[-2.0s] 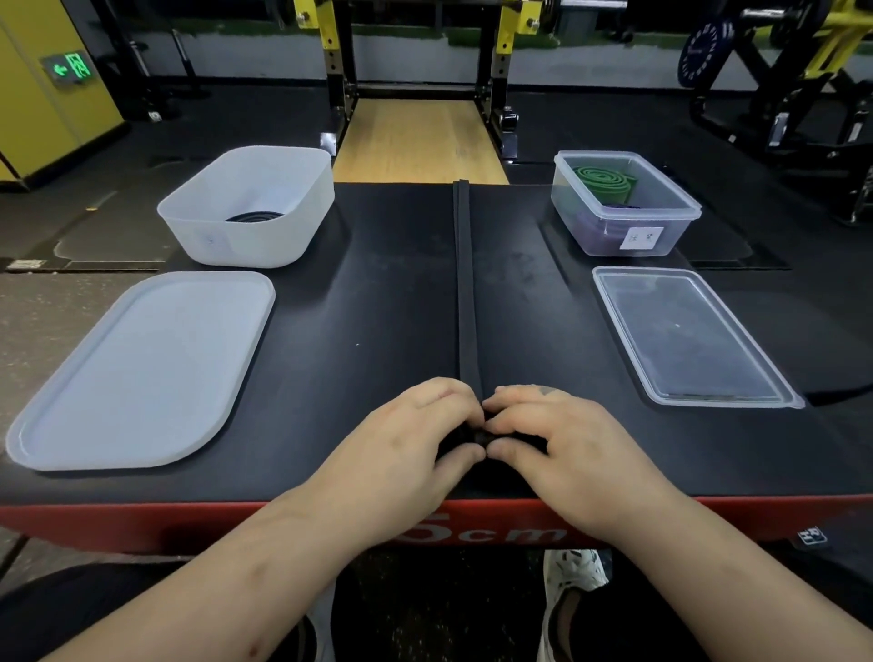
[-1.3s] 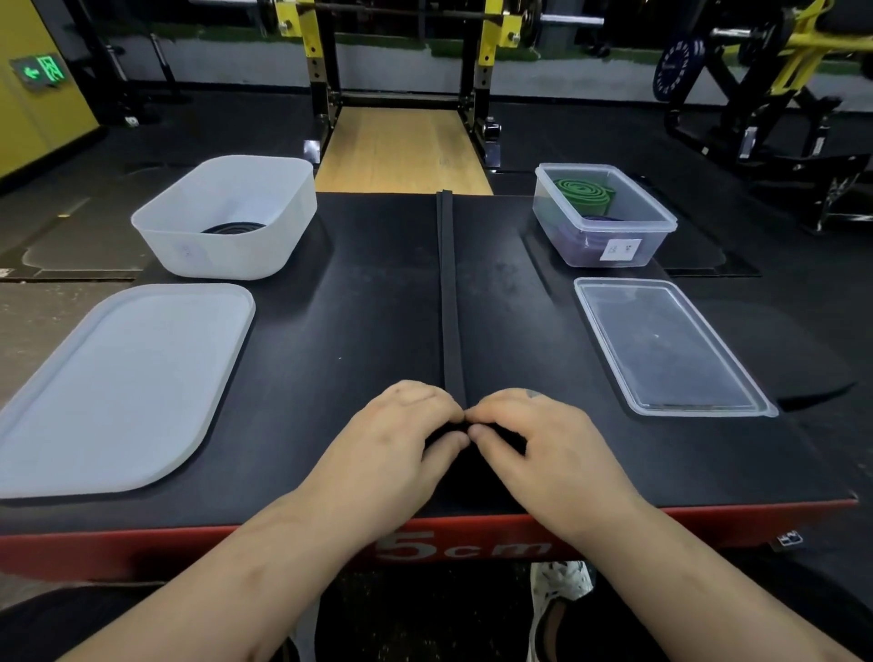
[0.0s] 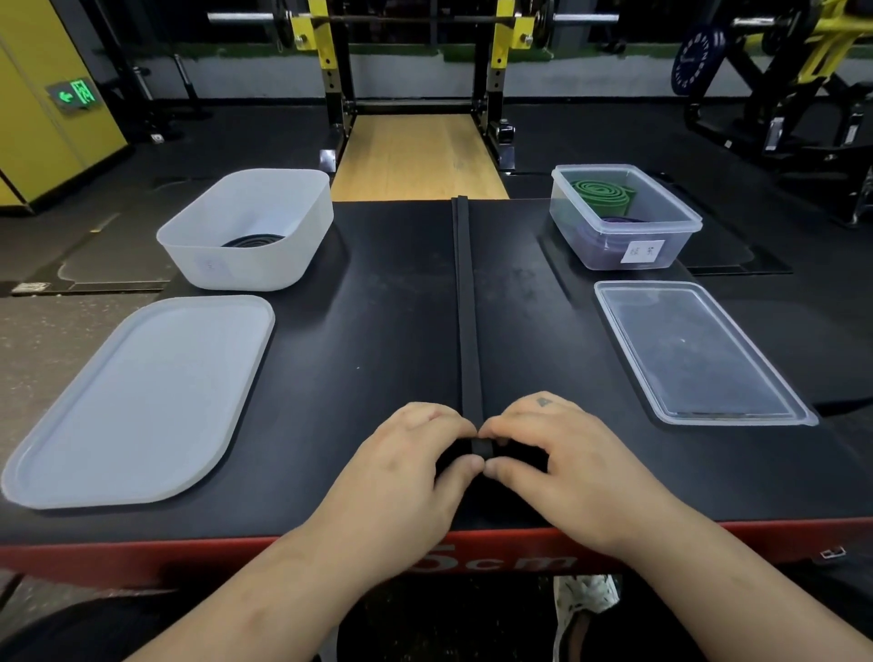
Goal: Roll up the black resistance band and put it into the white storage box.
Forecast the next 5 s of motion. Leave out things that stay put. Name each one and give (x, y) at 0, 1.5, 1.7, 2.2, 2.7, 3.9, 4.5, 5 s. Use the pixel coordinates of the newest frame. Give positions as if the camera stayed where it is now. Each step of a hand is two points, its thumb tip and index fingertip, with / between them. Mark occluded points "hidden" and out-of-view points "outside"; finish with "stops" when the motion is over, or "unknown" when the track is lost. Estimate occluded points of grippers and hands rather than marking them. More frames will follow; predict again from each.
left hand: (480, 457)/(483, 434) (480, 437)/(480, 397) (477, 438)/(479, 408) (487, 452)/(488, 422) (483, 427)/(489, 397) (485, 464)/(489, 427) (481, 435)/(490, 399) (481, 420)/(481, 374)
right hand: (483, 460)/(470, 442) (482, 437)/(465, 404) (484, 442)/(467, 411) (489, 453)/(474, 417) (489, 439)/(475, 392) (491, 467)/(476, 426) (492, 442)/(478, 397) (491, 428)/(475, 377)

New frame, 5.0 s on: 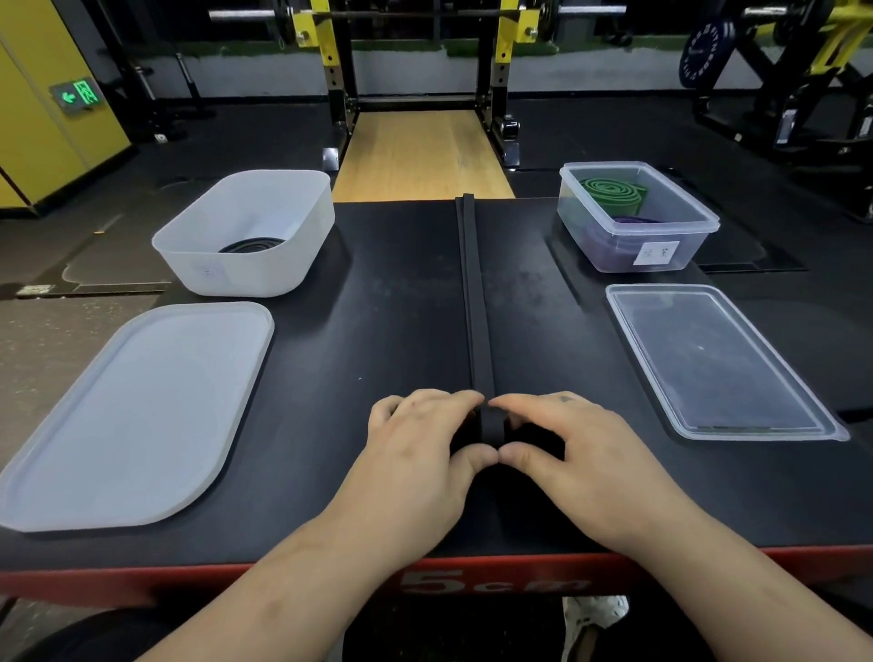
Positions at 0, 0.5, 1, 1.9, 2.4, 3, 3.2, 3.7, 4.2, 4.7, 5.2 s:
black resistance band: (477, 325) (477, 329) (485, 336) (482, 324) (485, 326) (485, 348) (484, 339) (486, 331) (486, 347) (486, 341) (484, 336)
left hand: (490, 437)/(490, 388) (492, 451)/(495, 412) (501, 463)/(507, 415) (499, 435)/(501, 371) (499, 441)/(502, 396) (500, 475)/(501, 420) (498, 464)/(498, 405) (496, 441)/(498, 393) (506, 485)/(506, 424) (503, 476)/(498, 400) (502, 468)/(491, 391)
right hand: (500, 446)/(483, 392) (497, 462)/(487, 418) (507, 469)/(496, 418) (506, 438)/(491, 379) (506, 452)/(493, 398) (515, 472)/(499, 421) (511, 463)/(496, 403) (506, 459)/(493, 396) (507, 490)/(493, 434) (512, 463)/(496, 404) (507, 466)/(496, 411)

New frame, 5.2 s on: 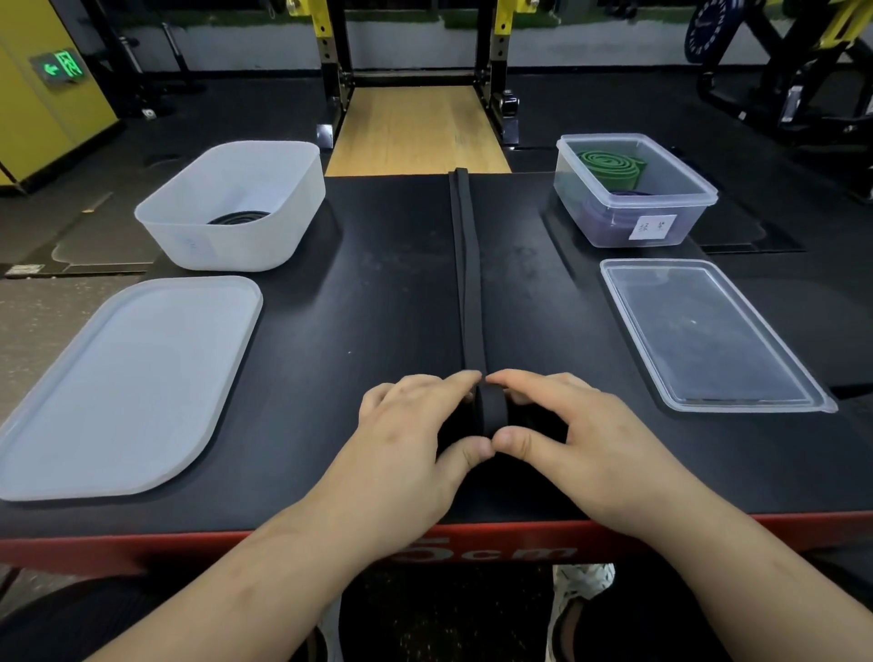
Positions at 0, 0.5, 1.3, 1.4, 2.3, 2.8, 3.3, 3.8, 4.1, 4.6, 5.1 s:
black resistance band: (472, 306) (471, 300) (473, 328) (473, 323) (476, 315) (476, 304) (474, 302) (480, 320) (483, 317) (483, 306) (483, 300)
left hand: (489, 438)/(480, 363) (486, 424)/(482, 358) (503, 474)/(493, 404) (501, 465)/(494, 408) (494, 450)/(491, 382) (494, 434)/(482, 352) (493, 425)/(492, 357) (509, 469)/(497, 399) (509, 469)/(513, 386) (503, 438)/(501, 362) (497, 428)/(491, 350)
right hand: (494, 435)/(482, 380) (492, 431)/(481, 363) (503, 486)/(482, 419) (502, 478)/(484, 411) (500, 465)/(488, 405) (494, 437)/(483, 382) (495, 442)/(487, 359) (507, 464)/(481, 392) (504, 455)/(480, 388) (504, 438)/(492, 361) (503, 428)/(490, 353)

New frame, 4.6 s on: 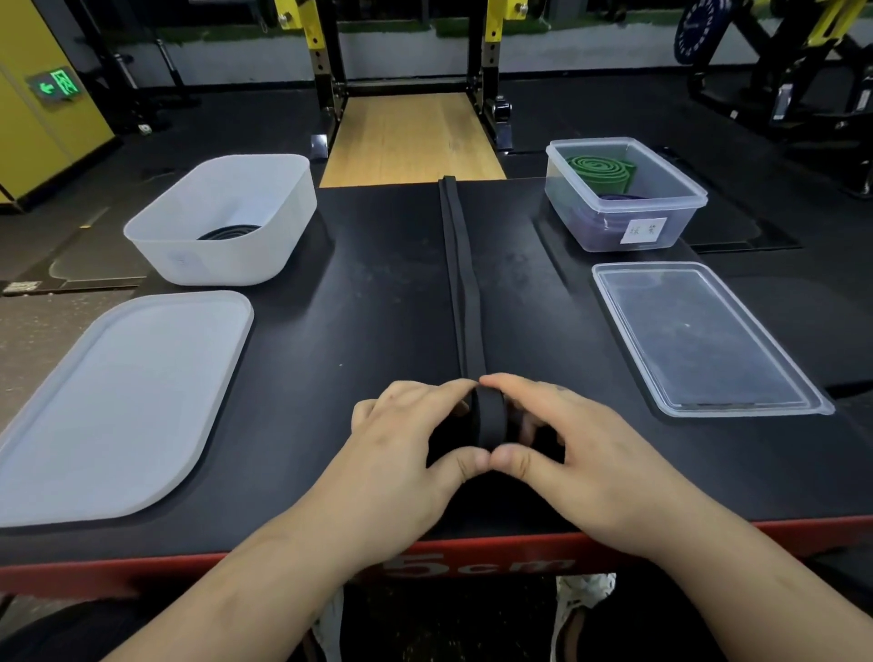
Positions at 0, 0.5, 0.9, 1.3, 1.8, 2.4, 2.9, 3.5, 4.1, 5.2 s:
black resistance band: (469, 317) (469, 311) (469, 329) (469, 326) (468, 316) (465, 320) (464, 338) (467, 324) (467, 312) (466, 325)
left hand: (492, 451)/(489, 374) (487, 440)/(479, 361) (497, 477)/(491, 407) (490, 465)/(485, 378) (482, 448)/(472, 362) (494, 454)/(482, 392) (490, 495)/(479, 395) (494, 464)/(484, 378) (480, 443)/(473, 348) (496, 480)/(505, 412)
right hand: (494, 451)/(480, 372) (492, 441)/(478, 364) (493, 468)/(473, 414) (496, 457)/(480, 380) (489, 436)/(471, 360) (499, 452)/(481, 384) (498, 477)/(475, 420) (491, 458)/(476, 376) (490, 428)/(476, 353) (493, 465)/(476, 405)

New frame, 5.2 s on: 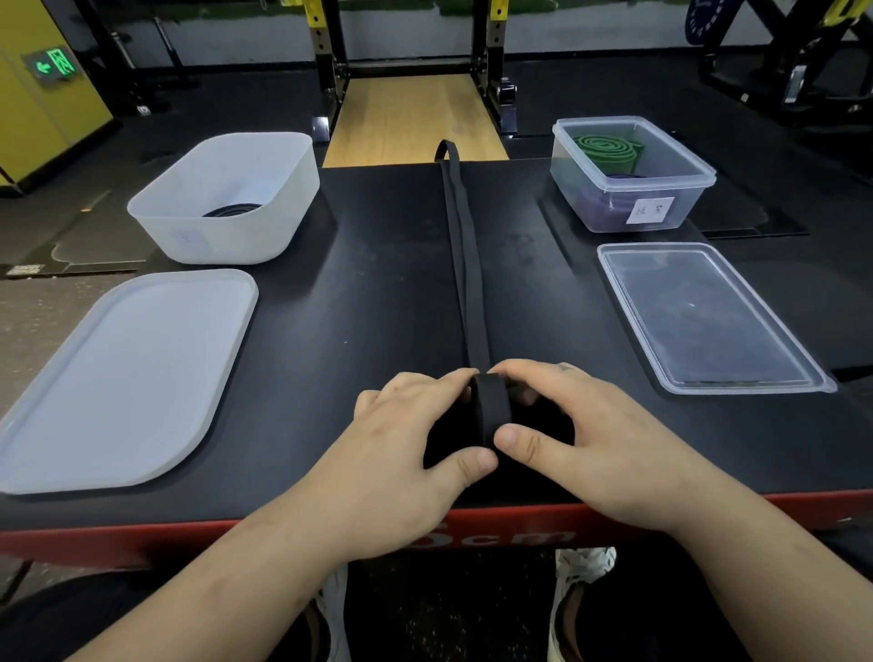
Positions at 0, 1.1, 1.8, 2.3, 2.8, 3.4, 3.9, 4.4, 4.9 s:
black resistance band: (472, 298) (472, 279) (476, 288) (477, 277) (475, 273) (478, 289) (470, 287) (470, 283) (472, 279)
left hand: (500, 450)/(510, 383) (495, 412)/(496, 328) (506, 454)/(505, 357) (499, 417)/(484, 328) (492, 415)/(479, 317) (501, 441)/(504, 366) (507, 449)/(502, 348) (496, 422)/(473, 331) (500, 418)/(487, 311)
right hand: (498, 435)/(481, 378) (492, 415)/(483, 334) (501, 439)/(479, 365) (503, 423)/(491, 336) (501, 411)/(490, 326) (512, 440)/(489, 362) (501, 423)/(486, 359) (496, 418)/(485, 331) (503, 387)/(485, 308)

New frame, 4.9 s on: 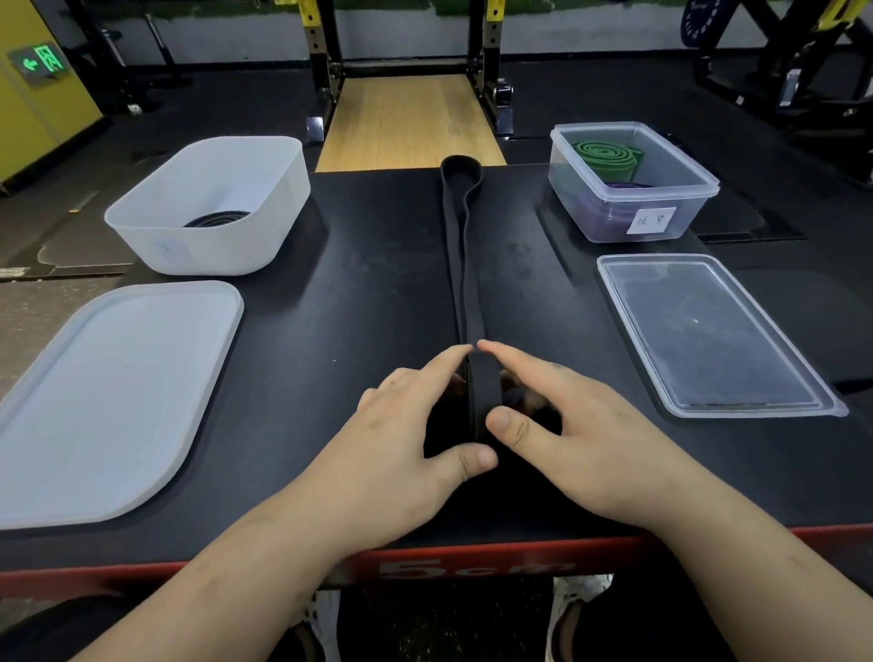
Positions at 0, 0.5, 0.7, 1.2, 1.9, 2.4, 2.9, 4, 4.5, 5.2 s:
black resistance band: (468, 300) (472, 310) (470, 323) (469, 311) (473, 321) (473, 334) (466, 327) (467, 305) (471, 341) (469, 316)
left hand: (497, 448)/(483, 336) (507, 455)/(504, 374) (513, 484)/(500, 382) (496, 451)/(474, 336) (509, 470)/(505, 371) (506, 492)/(487, 365) unknown
right hand: (500, 419)/(481, 330) (502, 443)/(483, 362) (505, 452)/(487, 382) (506, 428)/(483, 354) (499, 463)/(483, 373) (505, 473)/(484, 376) (497, 454)/(474, 379) (498, 419)/(482, 324) (507, 483)/(485, 376) (498, 437)/(483, 343)

